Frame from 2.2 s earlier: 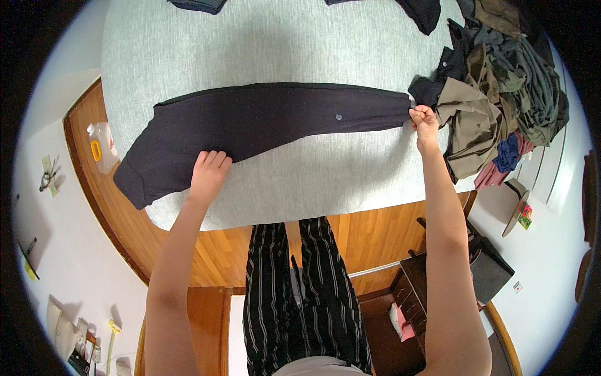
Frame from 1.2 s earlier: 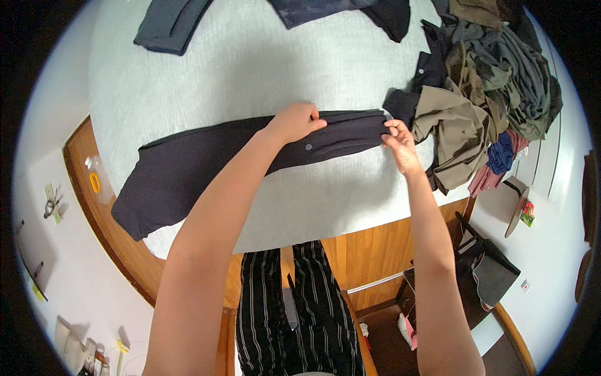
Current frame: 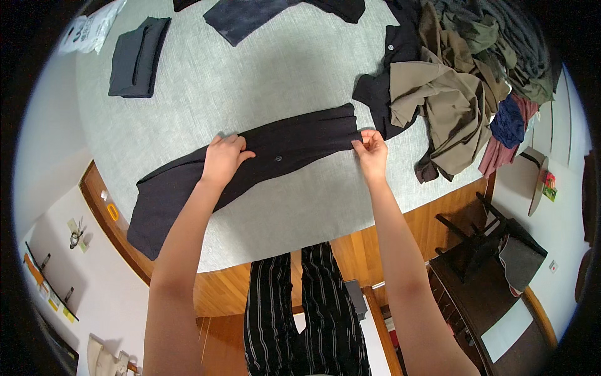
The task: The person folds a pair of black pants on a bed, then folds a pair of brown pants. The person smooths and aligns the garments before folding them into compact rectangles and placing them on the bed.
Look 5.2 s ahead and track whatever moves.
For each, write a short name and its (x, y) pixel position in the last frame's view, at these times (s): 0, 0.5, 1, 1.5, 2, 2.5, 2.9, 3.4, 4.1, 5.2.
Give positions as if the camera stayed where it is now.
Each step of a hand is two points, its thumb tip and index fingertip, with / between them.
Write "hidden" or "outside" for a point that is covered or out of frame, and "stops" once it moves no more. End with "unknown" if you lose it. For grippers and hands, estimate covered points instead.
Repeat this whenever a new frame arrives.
black pants: (252, 158) (240, 160) (233, 165) (233, 165) (234, 166) (236, 163) (232, 163) (236, 159) (214, 174) (198, 190)
left hand: (253, 154)/(240, 148) (219, 171)/(210, 166) (168, 177)/(159, 178) (140, 185)/(138, 183) (142, 177)/(141, 177) (221, 205)/(214, 197) (227, 200)/(224, 198) (272, 192)/(278, 177) (191, 232)/(198, 226) (159, 244)/(165, 238)
right hand: (352, 140)/(360, 133) (349, 117)/(359, 126) (352, 120)/(356, 125) (364, 99)/(362, 109) (356, 132)/(366, 113) (360, 126)/(368, 110) (362, 124)/(367, 110) (363, 128)/(368, 115) (374, 109)/(372, 99) (190, 213)/(177, 188)

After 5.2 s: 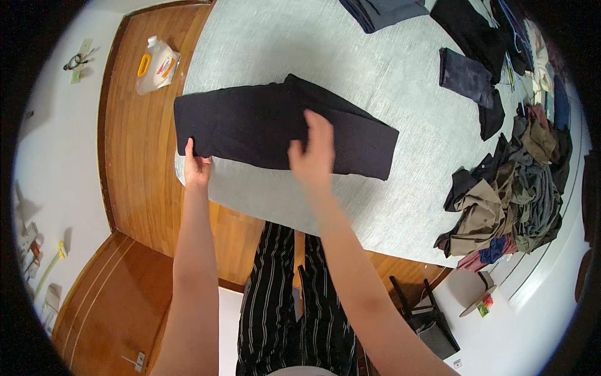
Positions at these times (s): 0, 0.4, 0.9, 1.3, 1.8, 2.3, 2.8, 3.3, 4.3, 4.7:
black pants: (277, 127) (280, 128) (294, 127) (328, 134) (300, 131) (292, 131) (277, 129) (260, 125) (295, 126) (297, 129)
left hand: (187, 142)/(194, 140) (189, 143)/(176, 147) (287, 127)/(272, 128) (345, 145)/(340, 137) (289, 137)/(283, 120) (269, 137)/(272, 123) (239, 145)/(227, 120) (201, 131)/(196, 126) (243, 138)/(238, 117) (247, 88)/(243, 85)
right hand: (310, 149)/(329, 121) (343, 183)/(355, 177) (342, 178)/(356, 180) (333, 162)/(347, 151) (357, 191)/(368, 182) (361, 194)/(362, 188) (332, 162)/(331, 135) (273, 167)/(271, 140) (297, 132)/(303, 126) (304, 135)/(308, 130)

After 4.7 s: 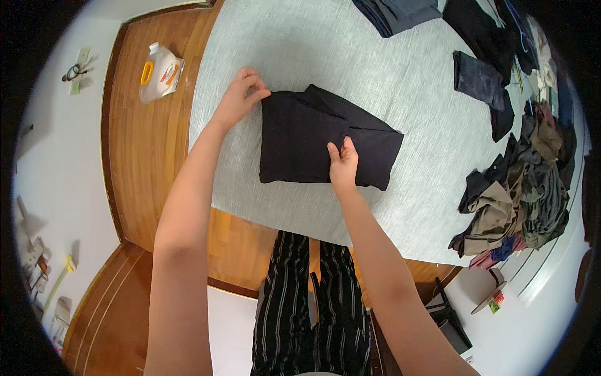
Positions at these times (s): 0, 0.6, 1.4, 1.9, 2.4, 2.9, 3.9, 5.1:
black pants: (319, 136) (327, 141) (307, 134) (306, 125) (302, 130) (302, 130) (302, 136) (338, 71)
left hand: (265, 93)/(261, 90) (315, 176)/(315, 134) (280, 131)/(286, 130) (316, 172)/(327, 149) (307, 174)/(321, 154) (307, 179)/(322, 164) (266, 178)/(266, 169) (273, 88)/(271, 84)
right hand: (325, 143)/(329, 137) (379, 167)/(398, 169) (321, 179)/(324, 149) (295, 164)/(295, 148) (296, 138)/(287, 122) (324, 166)/(323, 150) (324, 156)/(339, 154) (352, 113)/(357, 112)

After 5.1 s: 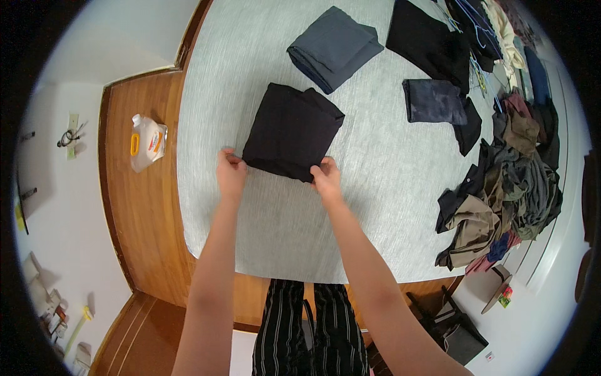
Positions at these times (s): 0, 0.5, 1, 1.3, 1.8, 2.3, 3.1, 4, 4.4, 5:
black pants: (293, 132) (282, 133) (399, 174) (432, 163) (414, 162) (421, 170) (419, 170) (420, 168) (417, 167) (423, 175)
folded gray-blue pants: (333, 49) (333, 49) (333, 49) (333, 49) (333, 49) (333, 49) (376, 55) (407, 116) stops
left hand: (240, 160)/(238, 156) (268, 131)/(250, 123) (402, 176)/(384, 146) (435, 164)/(426, 139) (391, 149)/(398, 134) (351, 74)/(352, 56) (335, 44)/(334, 35) (395, 183)/(414, 173) (425, 144)/(419, 143) (435, 159)/(429, 158)
right hand: (312, 169)/(318, 166) (343, 201)/(357, 196) (407, 205)/(380, 193) (437, 189)/(431, 176) (410, 185)/(406, 185) (412, 182)/(418, 183) (366, 70)/(364, 75) (406, 189)/(402, 184) (408, 180)/(418, 191) (397, 162)/(408, 164)

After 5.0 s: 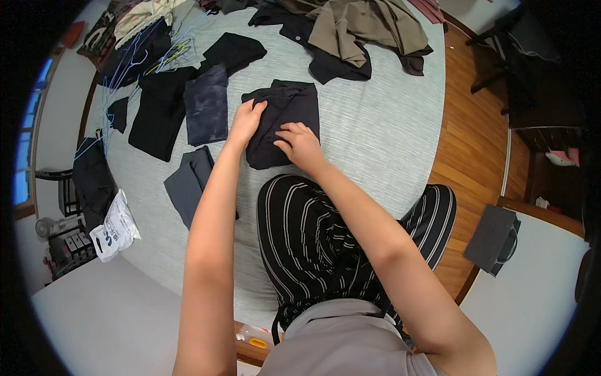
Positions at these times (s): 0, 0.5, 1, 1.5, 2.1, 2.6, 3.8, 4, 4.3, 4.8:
black pants: (284, 118) (282, 117) (325, 122) (335, 124) (319, 130) (319, 133) (353, 127) (350, 119) (341, 128) (349, 123)
left hand: (264, 101)/(269, 104) (268, 99)/(273, 102) (307, 156)/(305, 128) (289, 113)/(279, 120) (233, 155)/(231, 151) (248, 155)/(234, 138) (311, 131)/(300, 96) (336, 142)/(329, 109) (322, 167)/(316, 124) (357, 157)/(346, 128)
right hand: (274, 146)/(277, 132) (284, 126)/(287, 125) (379, 139)/(370, 135) (392, 125)/(379, 119) (382, 132)/(400, 120) (339, 127)/(341, 119) (335, 110)/(306, 109) (333, 127)/(331, 124) (353, 128)/(364, 118) (394, 128)/(400, 125)

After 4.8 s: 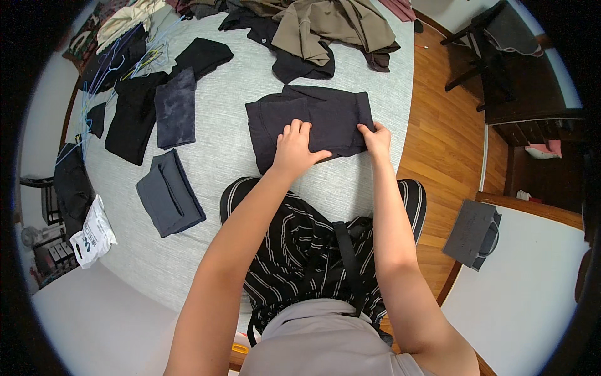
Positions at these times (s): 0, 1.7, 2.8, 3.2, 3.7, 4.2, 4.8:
black pants: (313, 122) (306, 122) (284, 131) (309, 125) (307, 128) (311, 126) (311, 123)
left hand: (322, 156)/(310, 127) (300, 149)/(291, 129) (264, 123)/(255, 134) (294, 141)/(295, 130) (259, 127)/(253, 103) (290, 164)/(281, 107) (326, 167)/(329, 126)
right hand: (360, 125)/(367, 123) (340, 131)/(339, 121) (302, 127)/(303, 109) (322, 125)/(336, 114) (305, 122)/(317, 109) (313, 125)/(324, 111) (355, 126)/(370, 125)

